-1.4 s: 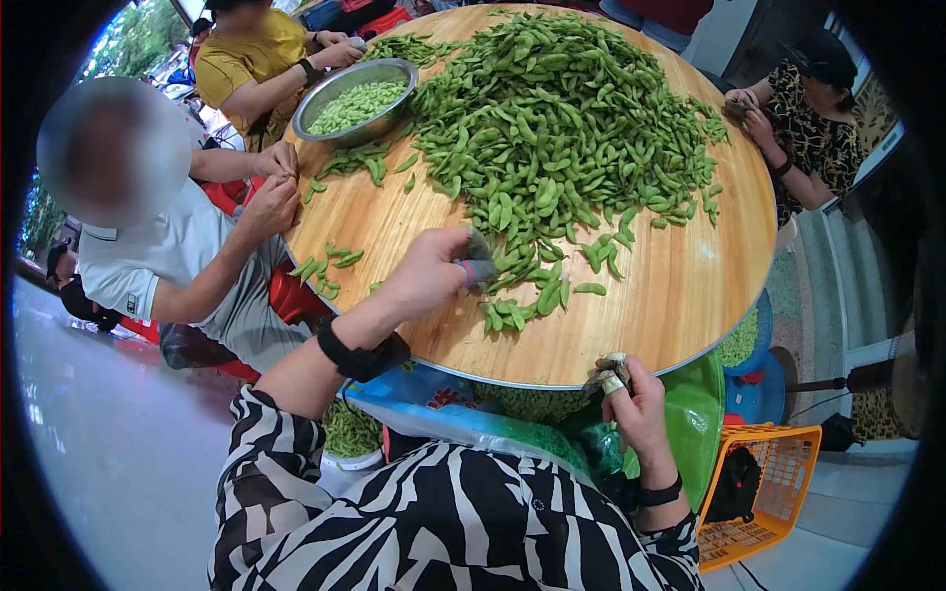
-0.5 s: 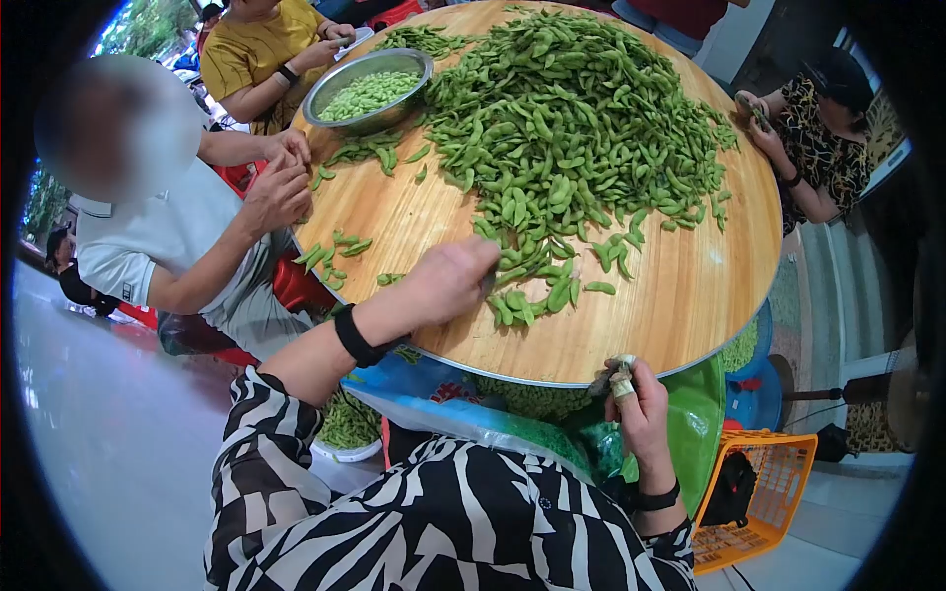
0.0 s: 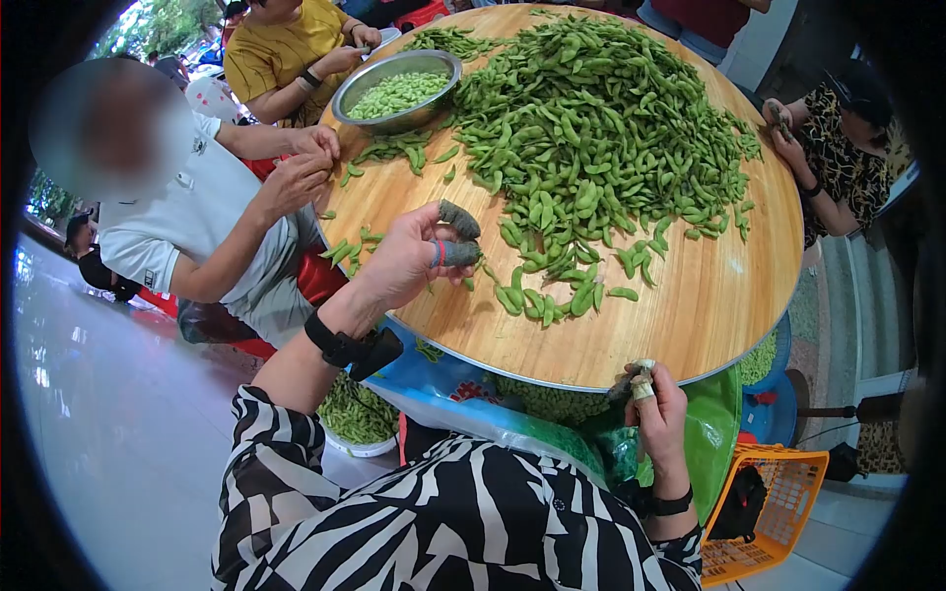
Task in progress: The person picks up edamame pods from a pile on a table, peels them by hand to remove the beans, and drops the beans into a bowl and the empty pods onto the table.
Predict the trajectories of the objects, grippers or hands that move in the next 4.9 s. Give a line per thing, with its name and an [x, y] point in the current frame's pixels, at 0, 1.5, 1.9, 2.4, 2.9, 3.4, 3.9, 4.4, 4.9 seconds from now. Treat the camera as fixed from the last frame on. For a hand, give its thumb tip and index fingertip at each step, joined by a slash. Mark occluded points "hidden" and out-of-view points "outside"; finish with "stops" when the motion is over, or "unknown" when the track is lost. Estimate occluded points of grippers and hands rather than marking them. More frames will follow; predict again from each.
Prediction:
small knife with pale handle: [639, 390] [635, 431] [643, 428] [639, 432] [653, 439] [656, 440] [652, 409] [633, 414] [633, 422]
green edamame pod: [461, 266] [620, 367] [634, 345] [641, 346] [647, 367] [646, 377] [631, 385] hidden hidden
left hand: [469, 252]/[472, 235] [610, 369]/[619, 351] [615, 353]/[624, 330] [628, 354]/[628, 325] [632, 362]/[634, 329] [648, 361]/[646, 343] [617, 385]/[624, 366] [466, 293]/[475, 271] [432, 287]/[451, 273]
right hand: [637, 382]/[629, 372] [635, 366]/[630, 358] [657, 368]/[640, 333] [655, 372]/[634, 338] [659, 384]/[638, 358] [653, 401]/[650, 364] [643, 402]/[650, 380] [622, 424]/[619, 397] [629, 426]/[622, 411]

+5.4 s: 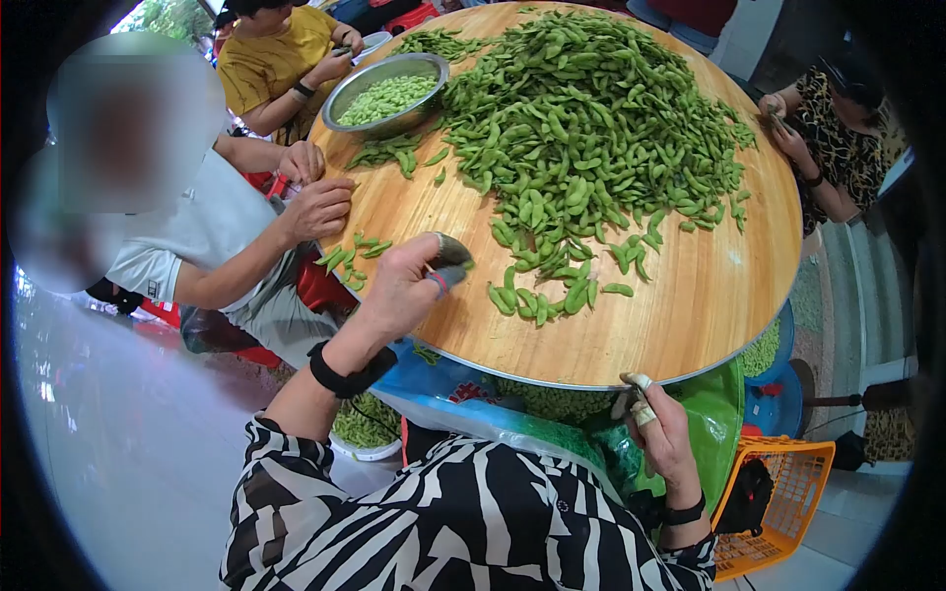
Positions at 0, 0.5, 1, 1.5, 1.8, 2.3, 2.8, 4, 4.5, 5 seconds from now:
small knife with pale handle: [639, 406] [640, 442] [647, 448] [643, 458] [646, 459] [644, 448] [652, 398] [637, 399] [621, 452] [639, 451]
green edamame pod: [461, 267] [644, 363] [646, 375] [634, 376] [643, 377] [642, 362] [641, 376] hidden hidden hidden
green edamame pod: hidden hidden hidden hidden hidden hidden hidden hidden [557, 305] [636, 371]
left hand: [456, 276]/[458, 263] [632, 370]/[637, 354] [637, 369]/[645, 362] [614, 375]/[635, 362] [626, 386]/[637, 371] [630, 349]/[637, 353] [633, 365]/[630, 374] [472, 299]/[484, 282] [552, 305]/[562, 292] [625, 375]/[635, 369]
right hand: [638, 407]/[626, 379] [660, 386]/[641, 347] [657, 388]/[642, 357] [657, 385]/[627, 360] [657, 388]/[632, 361] [662, 380]/[641, 350] [632, 387]/[642, 376] [621, 409]/[624, 398] [626, 403]/[610, 392] [655, 391]/[634, 358]

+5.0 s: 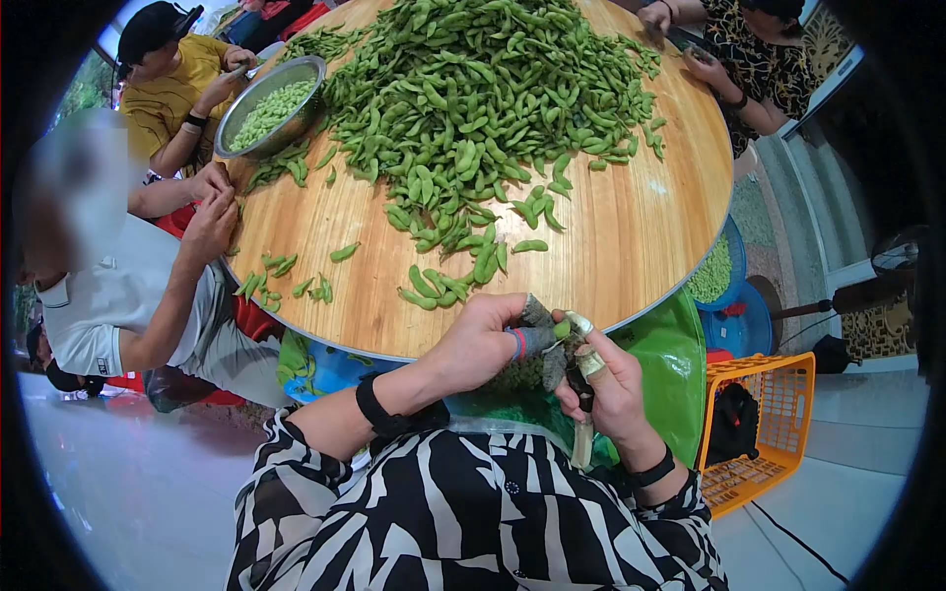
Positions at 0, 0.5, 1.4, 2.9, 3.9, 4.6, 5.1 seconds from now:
small knife with pale handle: [584, 414] [589, 416] [584, 366] [559, 399] [562, 355] [602, 414] [582, 405]
green edamame pod: [560, 329] [562, 335] [526, 358] hidden hidden hidden hidden
green edamame pod: hidden hidden hidden [528, 308] [541, 336] [557, 333] [557, 324]
left hand: [548, 336]/[559, 328] [546, 338]/[559, 327] [497, 369]/[505, 348] [517, 321]/[522, 300] [538, 325]/[536, 311] [554, 349]/[562, 318] [548, 333]/[553, 322]
right hand: [585, 347]/[555, 315] [580, 356]/[558, 322] [573, 372]/[567, 343] [555, 332]/[525, 302] [565, 360]/[554, 321] [578, 353]/[565, 344] [577, 345]/[550, 316]

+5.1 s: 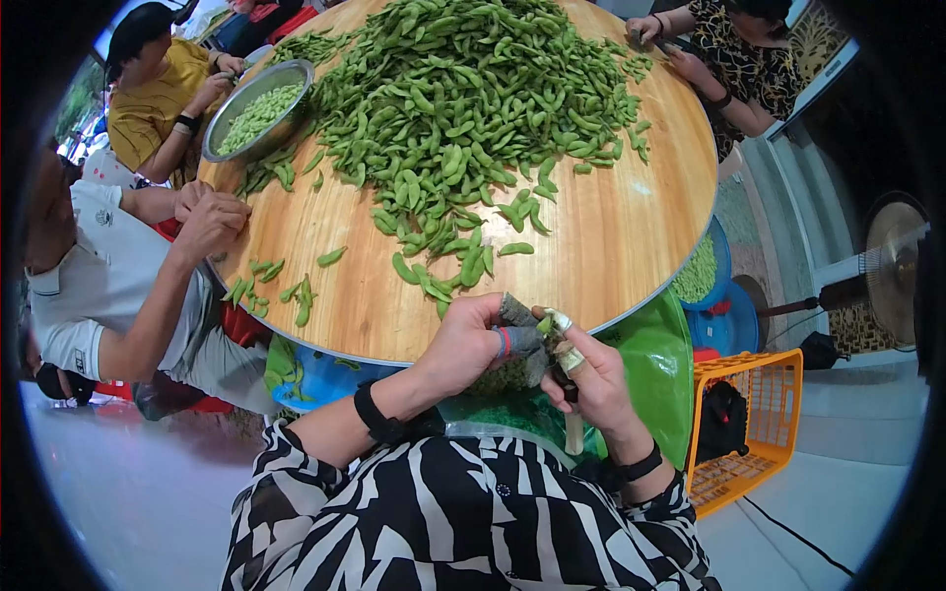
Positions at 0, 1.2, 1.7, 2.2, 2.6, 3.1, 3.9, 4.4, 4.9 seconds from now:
small knife with pale handle: [571, 405] [558, 377] [551, 363] hidden hidden hidden [572, 398] [590, 398] [584, 403]
green edamame pod: hidden hidden hidden hidden hidden hidden hidden [561, 321] [567, 339]
left hand: [536, 334]/[540, 323] [376, 326]/[384, 307] [445, 310]/[441, 300] unknown
right hand: [565, 345]/[537, 317] [544, 387]/[541, 364] [539, 364]/[532, 332] unknown

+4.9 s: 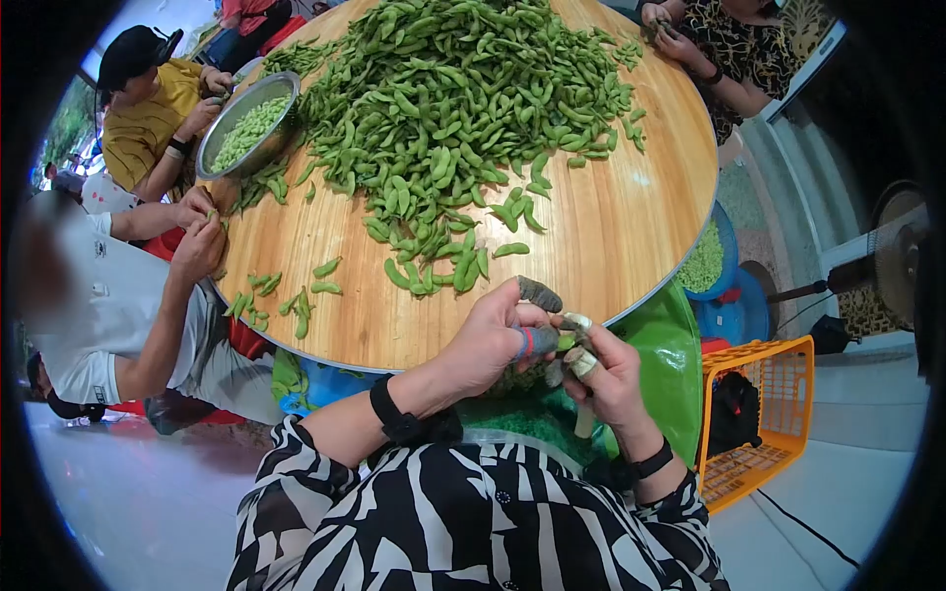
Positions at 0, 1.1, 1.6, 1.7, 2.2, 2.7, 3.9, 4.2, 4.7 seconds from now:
small knife with pale handle: [585, 406] [582, 406] [573, 407] [577, 406] [574, 356] [568, 376] [571, 411] stops
left hand: [553, 335]/[551, 307] [549, 357]/[548, 329] [542, 366]/[554, 335] [537, 367]/[549, 337] [534, 362]/[543, 349] [420, 359]/[429, 334] [530, 322]/[527, 295] [531, 323]/[521, 277] [518, 318]/[523, 296]
right hand: [572, 353]/[559, 323] [567, 368]/[560, 359] [560, 358]/[561, 356] [559, 351]/[560, 353] [556, 369]/[563, 358] [558, 386]/[558, 373] [568, 331]/[536, 303] [565, 339]/[535, 301] [567, 338]/[532, 309]

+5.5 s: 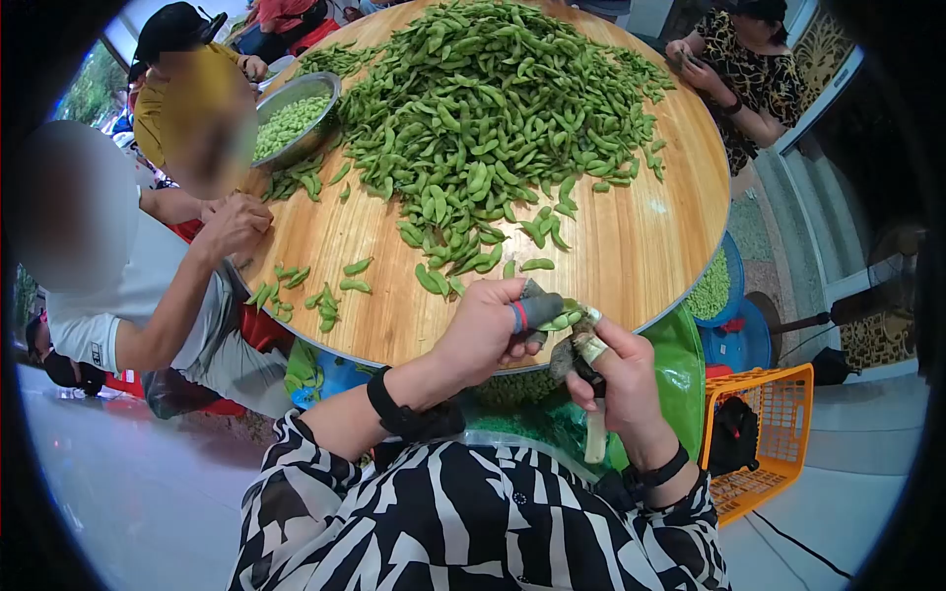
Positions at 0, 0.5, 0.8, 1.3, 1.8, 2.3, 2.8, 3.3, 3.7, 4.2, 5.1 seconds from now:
small knife with pale handle: [597, 411] [591, 345] [615, 345] [584, 362] [567, 372] [579, 398] [574, 398] [576, 404] [582, 418] [582, 420] [588, 401]
green edamame pod: [562, 321] [571, 341] [558, 332] hidden hidden hidden hidden hidden hidden hidden hidden
green edamame pod: hidden hidden hidden hidden hidden [504, 303] [545, 316] [543, 324] [552, 332] [550, 333] [566, 340]
left hand: [550, 302]/[552, 316] [551, 347]/[558, 342] [539, 343]/[536, 324] [546, 357]/[543, 346] [427, 299]/[424, 285] [500, 294]/[496, 275] [542, 328]/[541, 302] [541, 334]/[534, 310] [533, 341]/[539, 322] [540, 346]/[534, 328] [550, 343]/[554, 339]
right hand: [586, 342]/[564, 319] [580, 351]/[586, 331] [595, 347]/[597, 338] [564, 368]/[568, 363] [560, 375]/[553, 366] [571, 349]/[547, 324] [568, 341]/[545, 309] [566, 344]/[543, 311] [571, 351]/[542, 325] [572, 350]/[544, 325] [573, 345]/[569, 339]

